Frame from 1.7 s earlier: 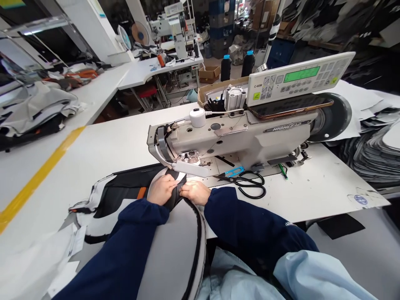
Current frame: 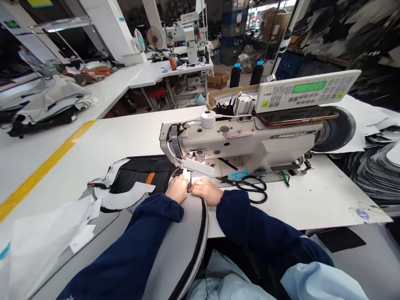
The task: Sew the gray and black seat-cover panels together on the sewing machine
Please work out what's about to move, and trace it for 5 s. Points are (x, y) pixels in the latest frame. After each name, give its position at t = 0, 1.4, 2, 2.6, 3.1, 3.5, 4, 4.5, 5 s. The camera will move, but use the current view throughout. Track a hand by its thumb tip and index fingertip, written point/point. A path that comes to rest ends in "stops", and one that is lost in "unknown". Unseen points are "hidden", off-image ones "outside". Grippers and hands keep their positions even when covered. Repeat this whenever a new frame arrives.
gray and black seat cover with orange stripe: (128, 208) (124, 191) (123, 190) (132, 210) (129, 213) (119, 215) (122, 197) (126, 192) (126, 193)
left hand: (185, 186)/(186, 187) (180, 183)/(184, 185) (181, 183)/(185, 185) (158, 193)/(147, 195) (200, 228)/(189, 231) (178, 207)/(180, 201) (153, 181)/(163, 174) (175, 176)/(180, 177) (179, 178)/(184, 175)
right hand: (193, 199)/(192, 198) (193, 196)/(188, 191) (196, 189)/(189, 182) (172, 223)/(169, 205) unknown

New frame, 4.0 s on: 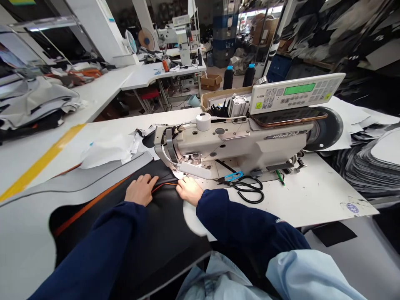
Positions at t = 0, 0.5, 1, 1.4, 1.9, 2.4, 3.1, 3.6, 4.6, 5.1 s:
gray and black seat cover with orange stripe: (116, 204) (119, 199) (120, 200) (123, 200) (121, 200) (121, 200) (121, 198) (122, 197) (127, 193) (126, 191)
left hand: (148, 186)/(158, 178) (172, 180)/(176, 181) (175, 181)/(181, 178) (182, 181)/(185, 184) (183, 184)/(184, 188) (180, 181)/(182, 184) (177, 178)/(180, 180) (179, 178)/(182, 180) (176, 182)/(184, 180) (176, 179)/(184, 177)
right hand: (179, 188)/(180, 189) (177, 182)/(178, 182) (177, 198)/(180, 195) unknown

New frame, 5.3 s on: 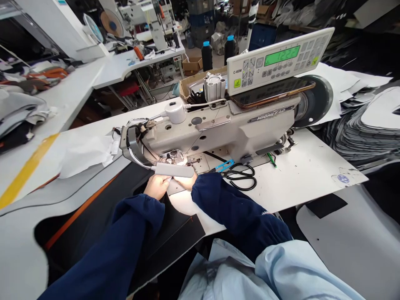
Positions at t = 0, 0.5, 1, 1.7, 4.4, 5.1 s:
gray and black seat cover with orange stripe: (109, 204) (105, 212) (105, 212) (99, 217) (105, 210) (104, 206)
left hand: (166, 181)/(174, 177) (168, 184)/(173, 178) (168, 177)/(174, 176) (170, 183)/(175, 176) (168, 189)/(173, 190) (172, 185)/(175, 185)

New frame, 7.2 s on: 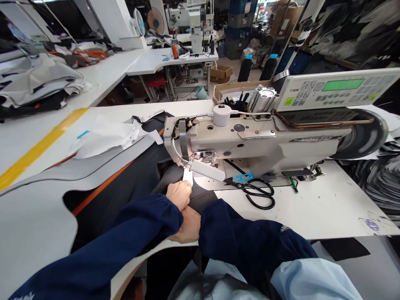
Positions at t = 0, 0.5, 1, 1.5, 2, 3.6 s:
gray and black seat cover with orange stripe: (122, 183) (123, 180) (123, 176) (126, 176) stops
left hand: (187, 190)/(187, 191) (189, 183)/(188, 185) (187, 179)/(192, 180) (187, 184)/(188, 187) (190, 176)/(189, 180) (181, 177)/(186, 179)

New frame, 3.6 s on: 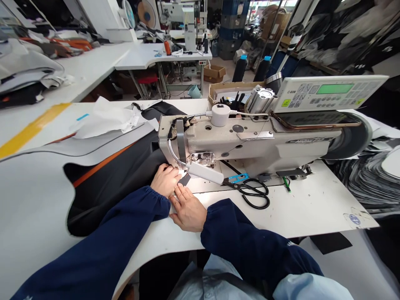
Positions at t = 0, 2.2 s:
left hand: (176, 179)/(181, 181) (171, 191)/(174, 175)
right hand: (168, 216)/(170, 195) (151, 202)/(156, 180)

